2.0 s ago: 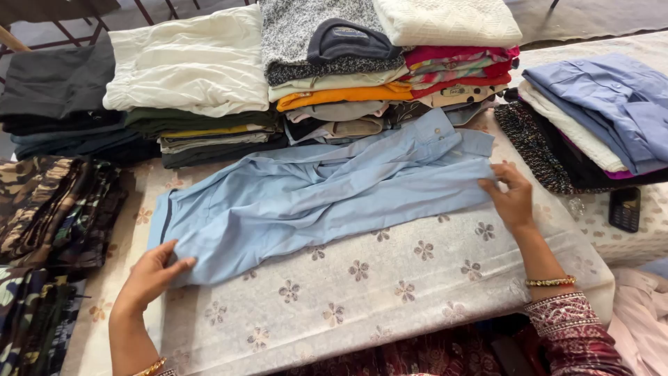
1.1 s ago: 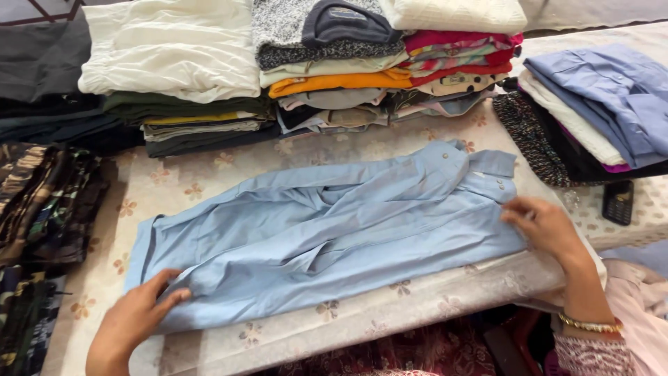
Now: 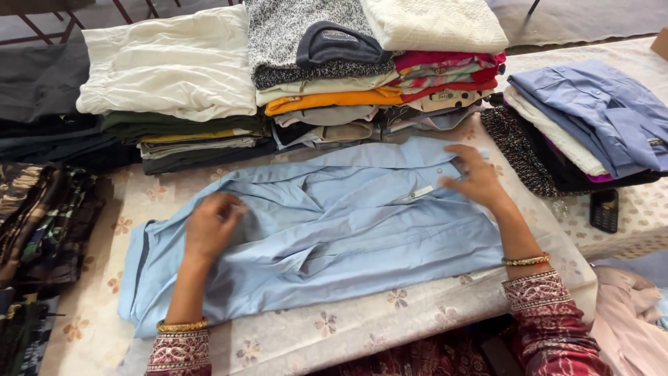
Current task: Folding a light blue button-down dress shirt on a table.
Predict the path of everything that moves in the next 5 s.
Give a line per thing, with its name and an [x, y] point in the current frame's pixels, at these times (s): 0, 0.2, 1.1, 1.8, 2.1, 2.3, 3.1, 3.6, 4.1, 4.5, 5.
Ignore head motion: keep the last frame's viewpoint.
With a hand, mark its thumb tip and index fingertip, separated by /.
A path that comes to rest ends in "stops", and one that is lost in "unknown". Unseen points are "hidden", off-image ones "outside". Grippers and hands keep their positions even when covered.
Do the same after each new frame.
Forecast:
left hand: [241, 213]/[238, 205] [283, 249]/[280, 234] [223, 256]/[207, 232] [192, 308]/[175, 309] [205, 298]/[183, 285] [202, 291]/[191, 292] [240, 303]/[239, 278] [208, 298]/[200, 277] [197, 298]/[199, 288] [193, 301]/[195, 292] [184, 334]/[189, 309]
right hand: [441, 184]/[448, 150] [433, 201]/[426, 171] [473, 222]/[474, 199] [506, 245]/[509, 218] [449, 216]/[449, 192] [444, 242]/[438, 217] [394, 157]/[394, 139] [468, 98]/[470, 87] [467, 159]/[473, 136] [478, 159]/[477, 133] [496, 250]/[481, 229]

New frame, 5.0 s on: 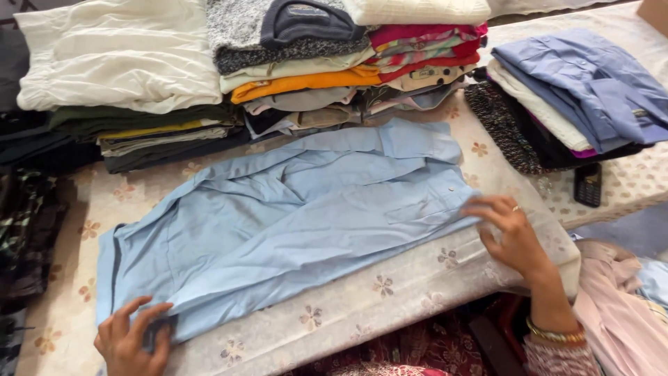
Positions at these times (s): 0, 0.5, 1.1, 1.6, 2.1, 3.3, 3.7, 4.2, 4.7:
light blue button-down dress shirt: [292, 225] [303, 216] [298, 235] [291, 240] [287, 240] [330, 238] [316, 245] [316, 238] [311, 233]
left hand: [164, 332]/[167, 307] [151, 327]/[168, 300] [185, 350]/[181, 320] [192, 323]/[197, 299] [180, 322]/[184, 310] [153, 375]/[129, 343] [220, 229]/[197, 200] [161, 193]/[168, 180] [163, 192]/[160, 178]
right hand: [481, 230]/[466, 210] [484, 201]/[474, 196] [484, 228]/[482, 216] [467, 214]/[476, 192] [470, 214]/[483, 191] [504, 231]/[513, 208] [434, 190]/[420, 165] [444, 125]/[439, 120] [440, 119]/[446, 100]

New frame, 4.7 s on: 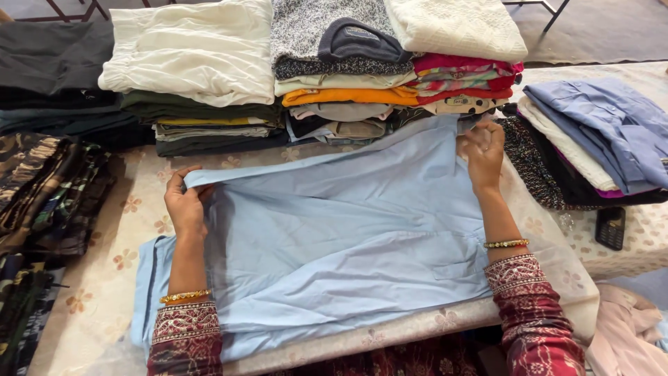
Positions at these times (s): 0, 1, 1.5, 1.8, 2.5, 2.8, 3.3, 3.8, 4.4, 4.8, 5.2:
light blue button-down dress shirt: [334, 238] [331, 233] [343, 250] [338, 264] [339, 244] [354, 248] [344, 265] [340, 266] [335, 233] [346, 232] [339, 231]
left hand: [199, 182]/[199, 167] [191, 171]/[195, 167] [176, 248]/[189, 233] [195, 308]/[204, 289] [180, 274]/[183, 222] [156, 247]/[170, 236] [167, 281]/[193, 245] [190, 259]/[182, 233] [226, 231]/[228, 212] [218, 243]/[215, 232] [177, 232]/[185, 217]
right hand: [470, 145]/[477, 127] [459, 124]/[458, 127] [496, 181]/[491, 175] [498, 206]/[480, 201] [424, 139]/[434, 127] unknown

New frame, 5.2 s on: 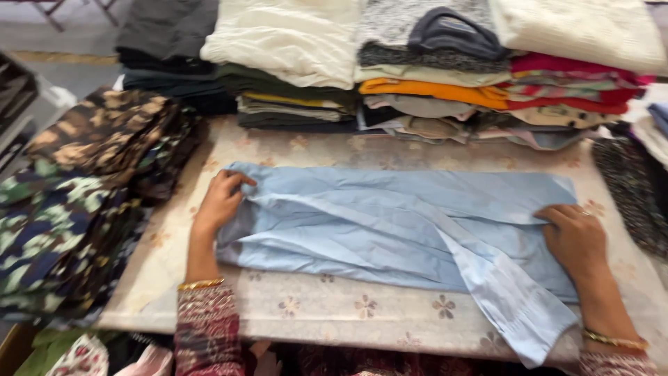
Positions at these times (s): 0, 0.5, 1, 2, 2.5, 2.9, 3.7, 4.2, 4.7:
light blue button-down dress shirt: [391, 225] [394, 225] [385, 225] [394, 228] [398, 228] [403, 228] [407, 224] [379, 219] [378, 222]
left hand: [243, 194]/[252, 181] [264, 185]/[254, 165] [330, 217]/[335, 174] [281, 233]/[294, 203] [276, 191]/[273, 186] [275, 185]/[266, 176] [235, 170]/[222, 160] [291, 188]/[283, 159] [296, 203]/[321, 182]
right hand: [547, 224]/[538, 216] [560, 232]/[548, 225] [457, 213]/[452, 184] [513, 291]/[500, 264] [607, 212]/[615, 203] [577, 204]/[584, 203] [563, 198]/[585, 190] [528, 192]/[544, 168] [526, 251]/[509, 207]

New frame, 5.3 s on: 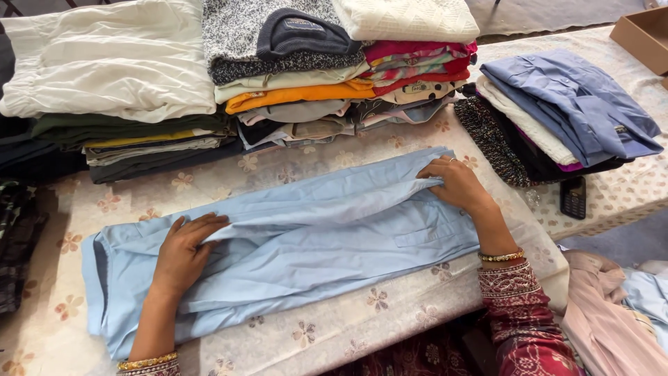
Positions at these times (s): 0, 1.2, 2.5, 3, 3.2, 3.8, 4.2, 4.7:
light blue button-down dress shirt: [297, 240] [296, 249] [327, 233] [327, 232] [322, 234] [300, 236] [294, 239] [289, 244]
left hand: [216, 241]/[227, 222] [257, 248]/[257, 214] [108, 249]/[101, 228] [186, 240]/[174, 212] [186, 241]/[173, 215] [200, 232]/[192, 227] [183, 239]/[176, 223] [278, 269]/[286, 228]
right hand: [431, 188]/[420, 176] [382, 229]/[370, 193] [450, 147]/[455, 147] [398, 190]/[392, 163] [424, 170]/[430, 141] [437, 168]/[442, 159] [430, 158]/[435, 145] [399, 201]/[391, 170]

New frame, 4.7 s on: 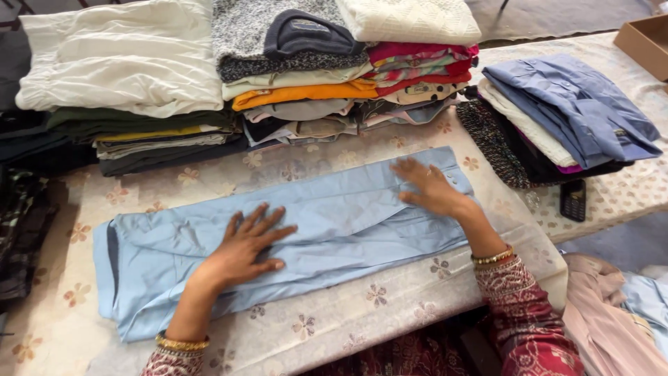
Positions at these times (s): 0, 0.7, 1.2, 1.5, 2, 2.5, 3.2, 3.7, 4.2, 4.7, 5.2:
light blue button-down dress shirt: [292, 238] [318, 231] [297, 233] [285, 237] [281, 240] [257, 247] [253, 245] [256, 249] [262, 245] [268, 244] [226, 256]
left hand: [281, 262]/[289, 223] [312, 270]/[311, 226] [374, 237]/[378, 210] [407, 188]/[409, 180] [405, 189]/[408, 179] [376, 181]/[380, 179] [353, 209]/[335, 183] [358, 200]/[349, 178] [355, 199]/[348, 174] [354, 208]/[358, 204] [279, 213]/[265, 191]
right hand: [401, 198]/[394, 167] [440, 187]/[456, 153] [443, 188]/[467, 173] [440, 191]/[459, 167] [434, 193]/[456, 156] [382, 221]/[382, 183] [351, 235]/[347, 184] [371, 210]/[368, 170] [378, 203]/[371, 176] [386, 207]/[397, 166] [291, 246]/[277, 189]

